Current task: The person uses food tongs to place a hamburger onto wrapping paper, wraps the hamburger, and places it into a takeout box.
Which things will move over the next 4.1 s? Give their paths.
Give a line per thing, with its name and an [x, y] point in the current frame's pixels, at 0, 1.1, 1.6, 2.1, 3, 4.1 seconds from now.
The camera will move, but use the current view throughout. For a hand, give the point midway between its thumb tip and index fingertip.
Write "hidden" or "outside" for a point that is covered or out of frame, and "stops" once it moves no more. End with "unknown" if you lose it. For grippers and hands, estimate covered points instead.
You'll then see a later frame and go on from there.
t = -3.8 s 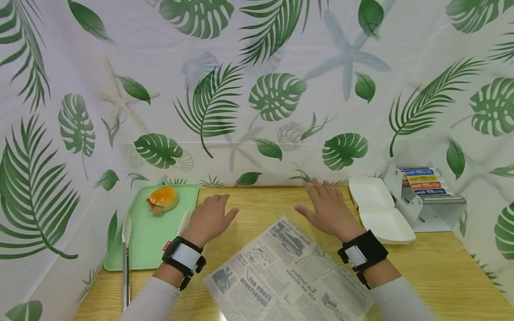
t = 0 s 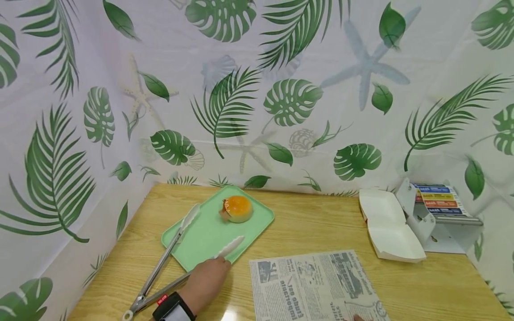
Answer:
metal tongs with white tips: [165, 259] [197, 252] [197, 241] [231, 225] [279, 220] [268, 221]
left hand: [233, 263] [208, 244] [206, 236] [235, 214] [278, 252] [281, 298]

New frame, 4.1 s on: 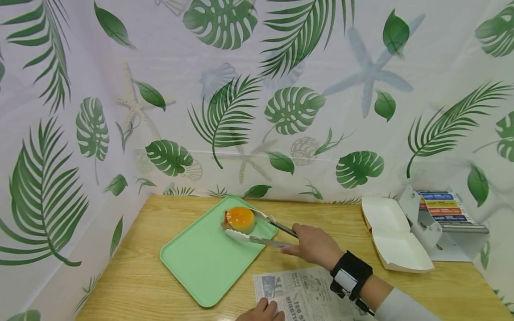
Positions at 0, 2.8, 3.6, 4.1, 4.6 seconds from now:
metal tongs with white tips: [273, 235] [377, 315] [260, 226] stops
hamburger: [239, 219] outside stops
right hand: [294, 240] [401, 316] [279, 225] stops

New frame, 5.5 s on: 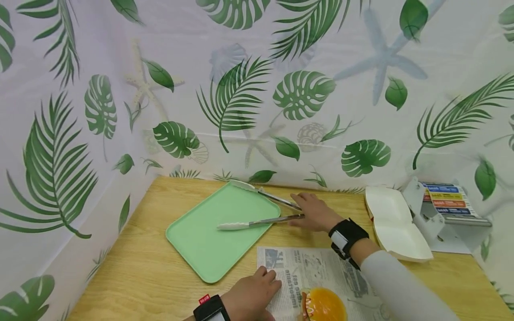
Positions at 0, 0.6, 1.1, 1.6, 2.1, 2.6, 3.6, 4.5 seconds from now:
hamburger: [324, 306] [324, 306] [326, 298] [324, 295] [324, 295] [324, 295] [324, 295] hidden
newsprint wrapping paper: [315, 280] [326, 282] [325, 275] [326, 272] [327, 271] [335, 273] [347, 280] [347, 316]
left hand: [283, 295] [292, 284] [295, 272] [297, 263] [306, 245] [319, 229] [337, 245] [340, 308]
right hand: [296, 206] [348, 277] [357, 285] [357, 288] [358, 289] [360, 290] [361, 289] [367, 294]

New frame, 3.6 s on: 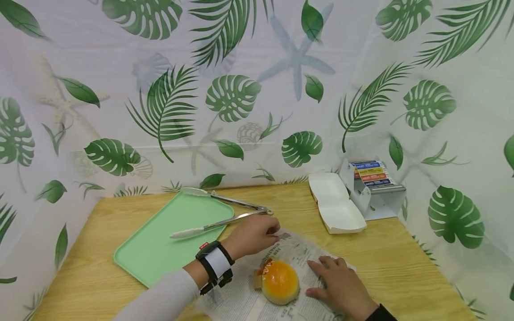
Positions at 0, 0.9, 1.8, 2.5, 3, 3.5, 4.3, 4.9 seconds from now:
newsprint wrapping paper: [291, 260] [293, 292] [293, 293] [295, 293] [294, 293] [294, 292] [283, 280] [278, 278]
left hand: [283, 232] [289, 288] [292, 280] [290, 277] [289, 277] [288, 278] [278, 270] [266, 269]
right hand: [311, 268] [316, 271] [316, 270] outside outside unknown

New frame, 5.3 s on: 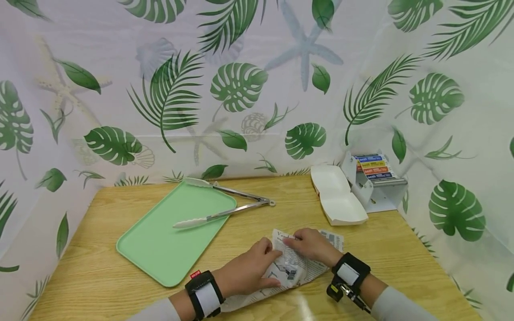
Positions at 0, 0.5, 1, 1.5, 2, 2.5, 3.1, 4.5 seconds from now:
left hand: [287, 259] [290, 255] [293, 251] [293, 249] [291, 252] [284, 257] [274, 263] [276, 264]
right hand: [296, 236] [294, 234] [298, 229] [299, 252] [302, 255] stops

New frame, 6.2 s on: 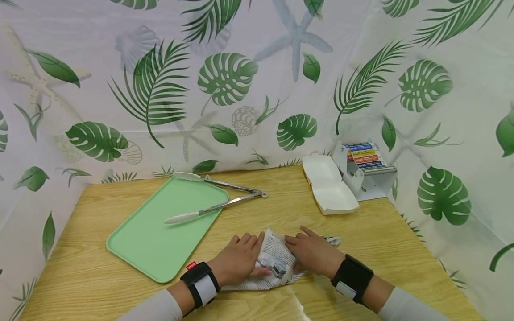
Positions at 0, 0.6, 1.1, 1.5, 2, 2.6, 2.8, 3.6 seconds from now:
newsprint wrapping paper: [275, 262] [275, 263] [279, 262] [286, 260] [290, 258] [290, 257] [289, 257] [272, 262]
left hand: [275, 244] [278, 249] [281, 252] stops
right hand: [295, 250] [296, 250] [298, 250] [317, 243] [338, 233] [326, 229] [318, 228] [277, 245]

